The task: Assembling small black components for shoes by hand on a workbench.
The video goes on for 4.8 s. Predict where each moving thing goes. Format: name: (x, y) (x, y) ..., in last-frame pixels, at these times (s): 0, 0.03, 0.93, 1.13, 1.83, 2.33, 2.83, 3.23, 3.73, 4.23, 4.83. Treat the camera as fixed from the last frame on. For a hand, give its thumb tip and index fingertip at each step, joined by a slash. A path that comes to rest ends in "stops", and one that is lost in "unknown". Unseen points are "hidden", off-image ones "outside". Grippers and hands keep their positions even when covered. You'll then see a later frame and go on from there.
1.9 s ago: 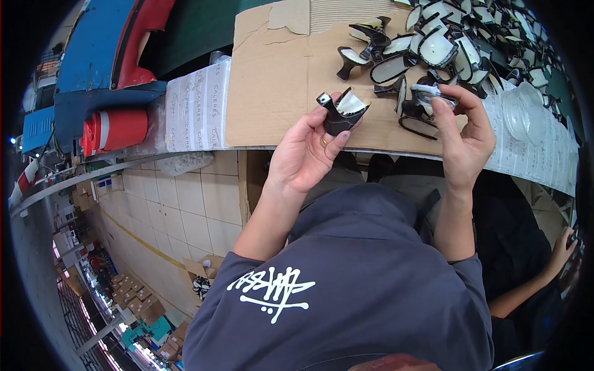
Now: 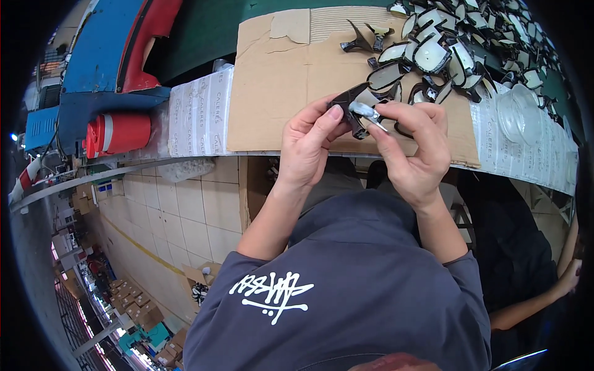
metal clip tool with white pad: (367, 113) (366, 114) (387, 102) (400, 100) (421, 95) (455, 92) (467, 99) (462, 103) (453, 104) (410, 92) (374, 121)
black shoe heel: (351, 105) (351, 105) (354, 121) (352, 119) (348, 112) (312, 107) (262, 174) hidden hidden hidden hidden
black shoe heel: (386, 74) (386, 74) (386, 74) (386, 74) (386, 74) (386, 74) (386, 74) (390, 75) (346, 74) (349, 81) (360, 110)
left hand: (331, 110)/(342, 94) (331, 110)/(341, 93) (335, 124)/(343, 108) (329, 120)/(339, 105) (311, 116)/(331, 105) (286, 113)/(306, 103) (228, 137)/(230, 132) (376, 81)/(372, 71) (330, 82)/(329, 76) (341, 101)/(338, 83) (340, 125)/(343, 107)
right hand: (379, 127)/(386, 110) (378, 130)/(383, 114) (396, 114)/(406, 98) (408, 114)/(417, 99) (425, 107)/(437, 93) (468, 100)/(469, 87) (481, 107)/(477, 94) (475, 110)/(474, 97) (467, 109)/(465, 96) (420, 103)/(427, 87) (385, 134)/(394, 114)

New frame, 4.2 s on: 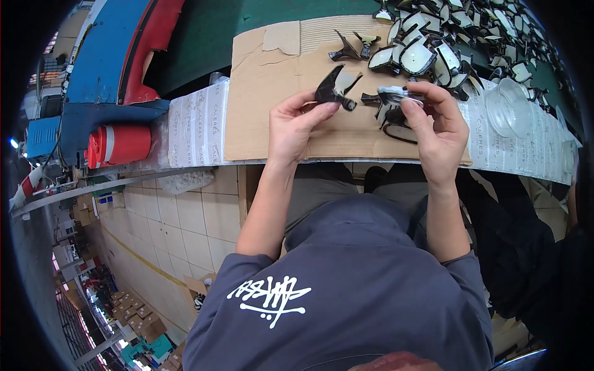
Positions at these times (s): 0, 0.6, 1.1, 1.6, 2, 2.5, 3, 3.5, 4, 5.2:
metal clip tool with white pad: (394, 95) (359, 124) (379, 138) (370, 112) (380, 116) (388, 107) (441, 93) (459, 105) (352, 137) (455, 103)
black shoe heel: (336, 89) (346, 116) (330, 114) (343, 126) (337, 119) (338, 118) (286, 121) (257, 145) (332, 142) hidden
left hand: (330, 109)/(327, 92) (329, 131)/(332, 114) (317, 124)/(321, 106) (326, 139)/(332, 122) (323, 133)/(328, 118) (315, 128)/(325, 116) (261, 132)/(273, 129) (229, 153)/(242, 142) (308, 141)/(320, 140) (347, 109)/(359, 84)
right hand: (405, 105)/(410, 89) (371, 137)/(378, 117) (385, 151)/(392, 127) (379, 127)/(388, 108) (389, 128)/(400, 110) (397, 117)/(406, 104) (452, 97)/(455, 86) (473, 111)/(470, 97) (358, 147)/(364, 131) (468, 107)/(465, 97)

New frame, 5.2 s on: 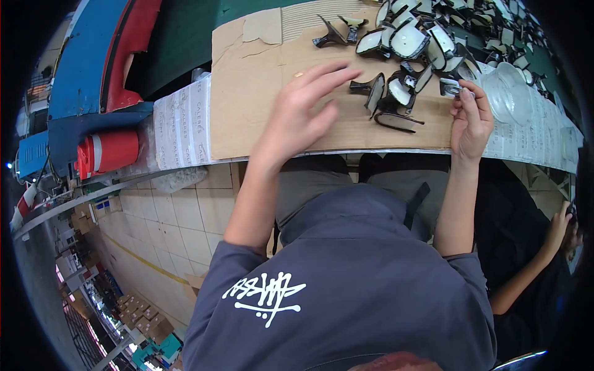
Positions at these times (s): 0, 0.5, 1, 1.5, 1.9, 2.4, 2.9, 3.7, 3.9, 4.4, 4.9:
metal clip tool with white pad: (452, 87) (451, 93) (357, 112) (356, 121) (361, 148) (357, 116) (385, 91) (389, 103) (406, 93) (448, 82) (443, 86)
black shoe heel: (372, 91) (337, 97) (334, 110) (334, 113) (329, 109) (339, 119) (341, 124) (339, 122) (334, 120) (258, 163) hidden
left hand: (336, 97)/(347, 70) (326, 95)/(325, 95) (322, 109)/(335, 94) (323, 114)/(334, 94) (315, 109)/(328, 92) (326, 119)/(338, 102) (327, 125)/(340, 106) (314, 120)/(334, 109) (305, 117)/(327, 110) (251, 144)/(271, 137) (295, 72)/(293, 49)
right hand: (466, 92)/(462, 81) (463, 97)/(460, 84) (369, 125)/(375, 107) (367, 135)/(375, 113) (371, 157)/(378, 134) (366, 131)/(374, 111) (393, 104)/(404, 90) (395, 113)/(405, 99) (413, 103)/(422, 89) (461, 87)/(460, 76) (456, 89)/(455, 78)

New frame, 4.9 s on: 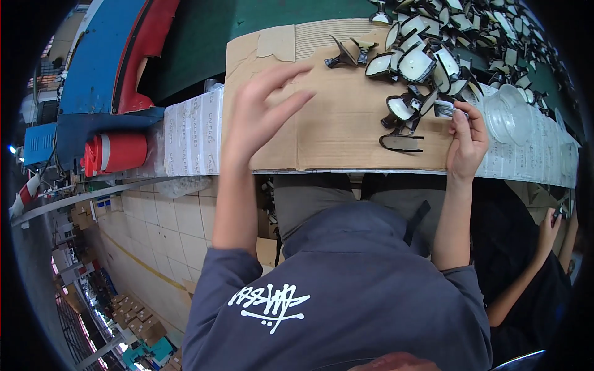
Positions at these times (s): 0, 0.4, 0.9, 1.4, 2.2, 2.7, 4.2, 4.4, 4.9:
metal clip tool with white pad: (445, 109) (446, 109) (377, 124) (365, 149) (376, 127) (363, 144) (410, 115) (402, 118) (391, 119)
black shoe heel: (343, 57) (307, 57) (339, 124) (343, 130) (345, 143) (346, 143) (337, 133) stops
left hand: (306, 93)/(305, 70) (314, 56)/(310, 46) (323, 125)/(331, 113) (320, 134)/(320, 117) (324, 149)/(323, 137) (324, 146)/(323, 140) (303, 132)/(314, 127) (306, 130)/(317, 125) (308, 131)/(316, 132)
right hand: (458, 112)/(458, 101) (457, 113)/(458, 102) (387, 140)/(397, 123) (375, 164)/(382, 142) (384, 139)/(393, 123) (372, 155)/(380, 139) (413, 123)/(421, 111) (408, 125)/(416, 113) (397, 126)/(404, 116)

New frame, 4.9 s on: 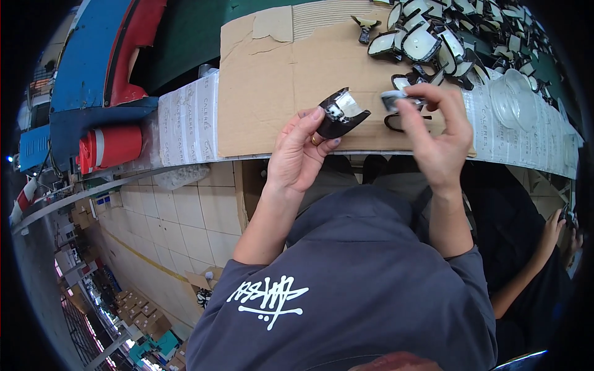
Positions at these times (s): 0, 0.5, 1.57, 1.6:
metal clip tool with white pad: (397, 98) (459, 89) (425, 95) (414, 96)
black shoe heel: (342, 113) (281, 135) hidden hidden
black shoe heel: (401, 83) (401, 83) (349, 89) (348, 88)
left hand: (309, 112)/(318, 113) (252, 124)/(267, 116) (340, 108)/(343, 94) (339, 110)/(342, 95)
right hand: (404, 106)/(411, 95) (472, 92)/(467, 81) (436, 105)/(439, 81) (421, 111)/(426, 84)

